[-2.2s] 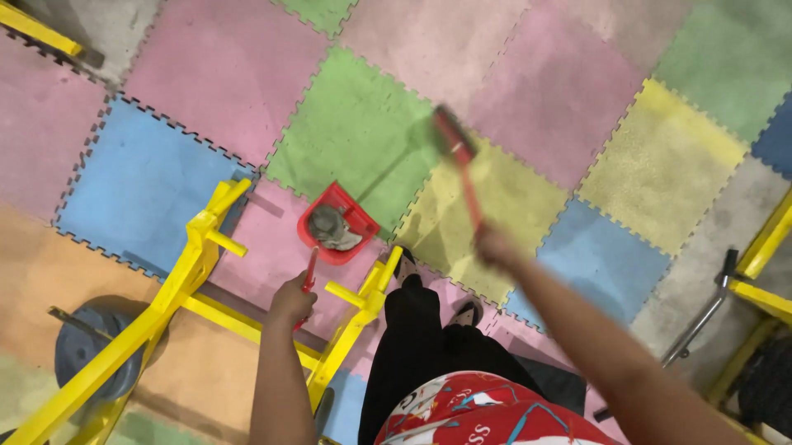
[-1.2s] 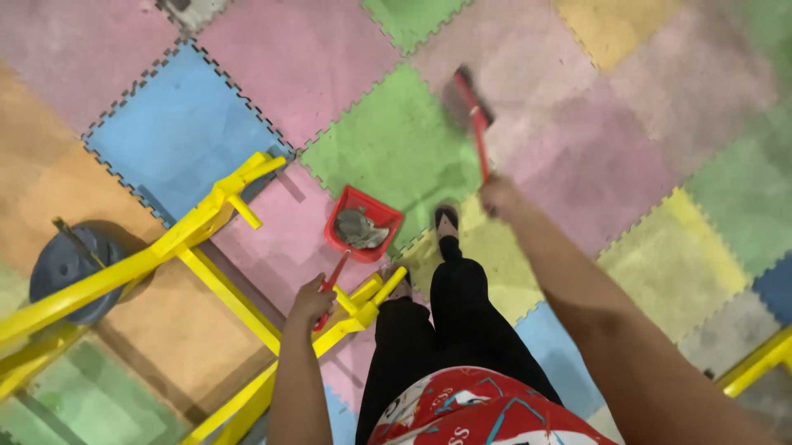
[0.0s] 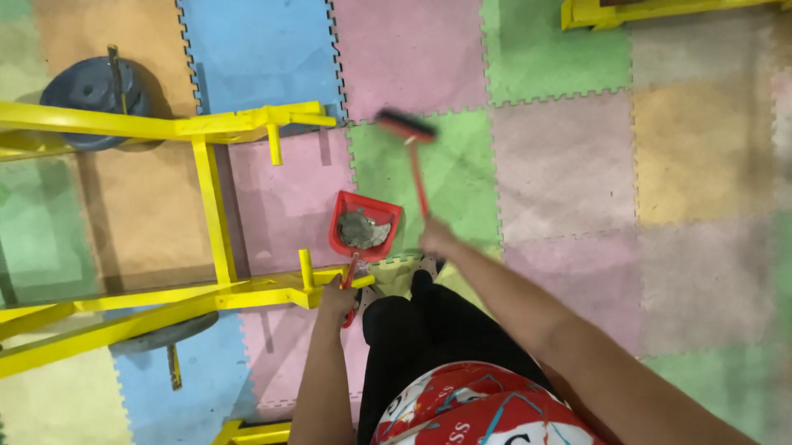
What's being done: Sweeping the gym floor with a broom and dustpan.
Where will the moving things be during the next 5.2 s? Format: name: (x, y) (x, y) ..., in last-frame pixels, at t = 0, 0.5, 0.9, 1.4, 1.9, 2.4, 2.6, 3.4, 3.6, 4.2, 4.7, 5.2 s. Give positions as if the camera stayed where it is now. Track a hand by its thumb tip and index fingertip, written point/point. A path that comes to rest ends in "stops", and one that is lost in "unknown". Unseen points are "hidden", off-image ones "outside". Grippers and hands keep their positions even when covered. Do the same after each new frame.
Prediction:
red broom with black bristles: (413, 156) (392, 237) (434, 146) (514, 27) (478, 51) outside outside outside outside outside outside (400, 64)
red long-handled dustpan: (363, 232) (360, 233) (373, 160) (402, 79) (412, 60) (407, 60) (408, 57) (395, 55) (394, 54) (395, 50) (375, 104) (374, 115)
left hand: (352, 292)/(341, 275) (350, 285)/(337, 267) (356, 236)/(340, 216) (386, 154)/(372, 134) (402, 114)/(398, 97) (401, 105)/(389, 85) (405, 107)/(385, 80) (404, 119)/(404, 120) (413, 110)/(410, 110) (426, 116)/(420, 119) (413, 150)/(394, 162) (404, 161)/(387, 170)
right hand: (426, 239)/(432, 214) (469, 301)/(453, 271) (491, 256)/(490, 218) (560, 106)/(556, 86) (490, 136)/(486, 130) (549, 58)/(539, 47) (520, 48)/(521, 45) outside outside outside outside (496, 51)/(474, 55)

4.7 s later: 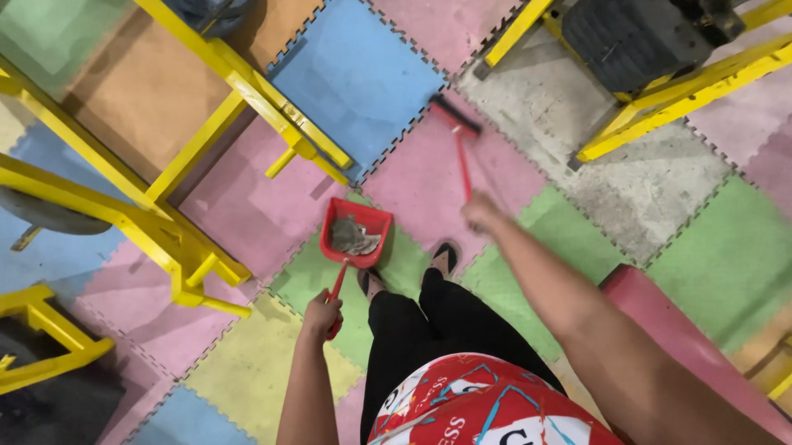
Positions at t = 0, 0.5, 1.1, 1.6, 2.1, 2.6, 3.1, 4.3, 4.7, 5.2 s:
red broom with black bristles: (460, 142) (385, 247) (421, 228) (487, 191) (553, 104) (566, 61) (602, 46) (642, 101) (650, 94) (638, 77)
red long-handled dustpan: (354, 239) (348, 242) (350, 247) (402, 220) (464, 127) (480, 64) (504, 46) (586, 38) (595, 32) (574, 44)
left hand: (339, 302)/(325, 288) (328, 299)/(318, 284) (333, 304)/(331, 292) (357, 273)/(358, 265) (424, 204)/(420, 197) (428, 124)/(422, 121) (447, 95)/(437, 88) (537, 44)/(528, 38) (570, 47)/(566, 24) (542, 44)/(529, 44)
right hand: (465, 210)/(466, 199) (442, 314)/(433, 295) (427, 324)/(433, 294) (504, 298)/(507, 279) (583, 182)/(585, 188) (596, 134)/(605, 151) (634, 134)/(634, 137) (664, 177)/(660, 180) (633, 180)/(634, 179) (586, 165)/(606, 150)

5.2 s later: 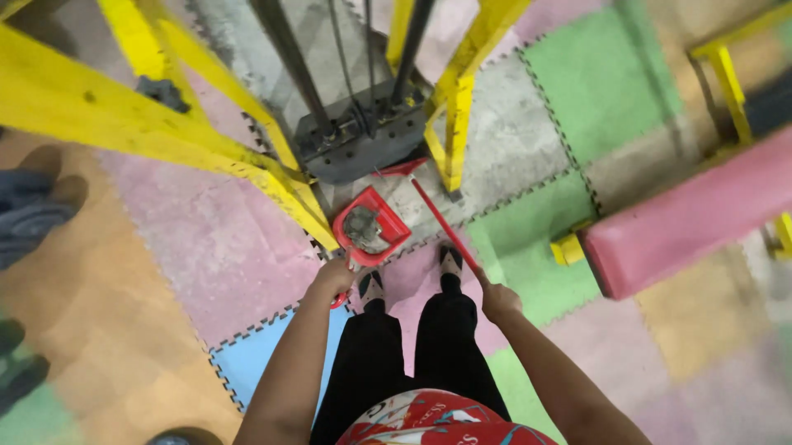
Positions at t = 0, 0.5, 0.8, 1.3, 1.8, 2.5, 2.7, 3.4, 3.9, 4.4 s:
red broom with black bristles: (427, 200) (420, 242) (424, 246) (433, 231) (442, 241) (500, 259) (566, 237) (623, 183) (661, 168) (666, 138)
red long-handled dustpan: (369, 231) (371, 231) (373, 230) (372, 232) (377, 236) (412, 237) (450, 243) (578, 202) (592, 155) (585, 117)
left hand: (360, 270)/(352, 271) (367, 270)/(356, 256) (370, 272)/(360, 262) (372, 271)/(351, 252) (359, 272)/(356, 246) (363, 307)/(367, 288) (389, 309)/(389, 279) (517, 289)/(508, 261) (540, 234)/(528, 208) (542, 178)/(529, 159)
right hand: (493, 298)/(484, 264) (465, 370)/(467, 337) (437, 353)/(443, 322) (444, 341)/(445, 327) (465, 354)/(468, 320) (562, 378)/(557, 350) (598, 337)/(595, 317) (600, 232)/(598, 236) (662, 256)/(661, 246) (626, 194)/(622, 198)

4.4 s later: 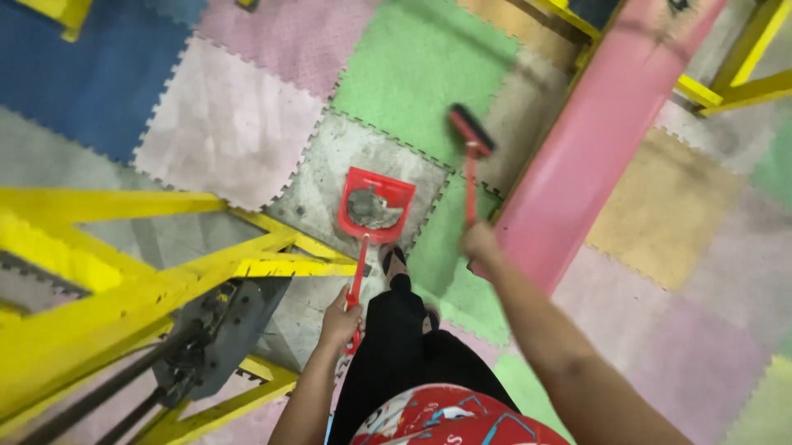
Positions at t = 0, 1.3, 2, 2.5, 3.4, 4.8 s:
red broom with black bristles: (471, 161) (416, 91) outside (397, 141) (405, 149) (292, 109)
red long-handled dustpan: (374, 211) (373, 147) (371, 151) (369, 157) (367, 183) (370, 189)
left hand: (362, 309)/(349, 285) (382, 232)/(362, 222) (383, 225)/(363, 220) (392, 217)/(388, 212) (408, 228)/(404, 224) (432, 201)/(415, 206)
right hand: (468, 238)/(469, 239) (469, 176)/(461, 157) (469, 26)/(471, 25) (506, 152)/(491, 150) (498, 169)/(482, 155) (381, 83)/(357, 80)

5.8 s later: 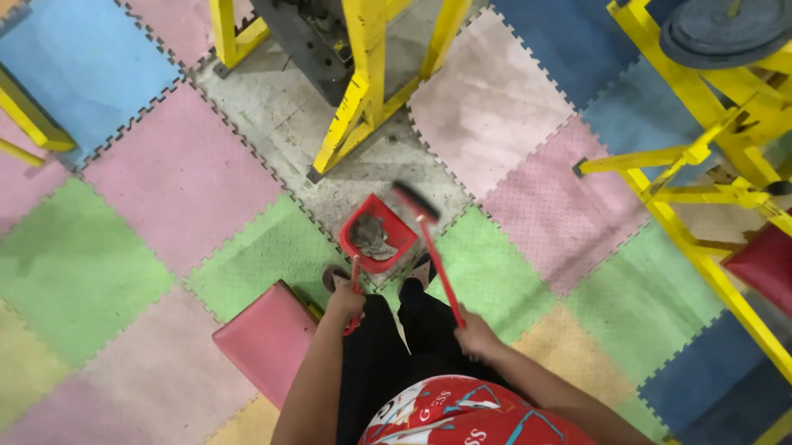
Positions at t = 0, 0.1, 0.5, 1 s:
red broom with black bristles: (428, 237) (414, 255) (399, 201) (371, 183)
red long-handled dustpan: (374, 239) (372, 239) (330, 230) (277, 222)
left hand: (359, 299)/(360, 284) (355, 300)/(355, 291) (303, 288)/(306, 281) (266, 251)/(268, 247)
right hand: (463, 329)/(462, 300) (460, 341)/(456, 308) (438, 286)/(443, 258) (386, 270)/(387, 259)

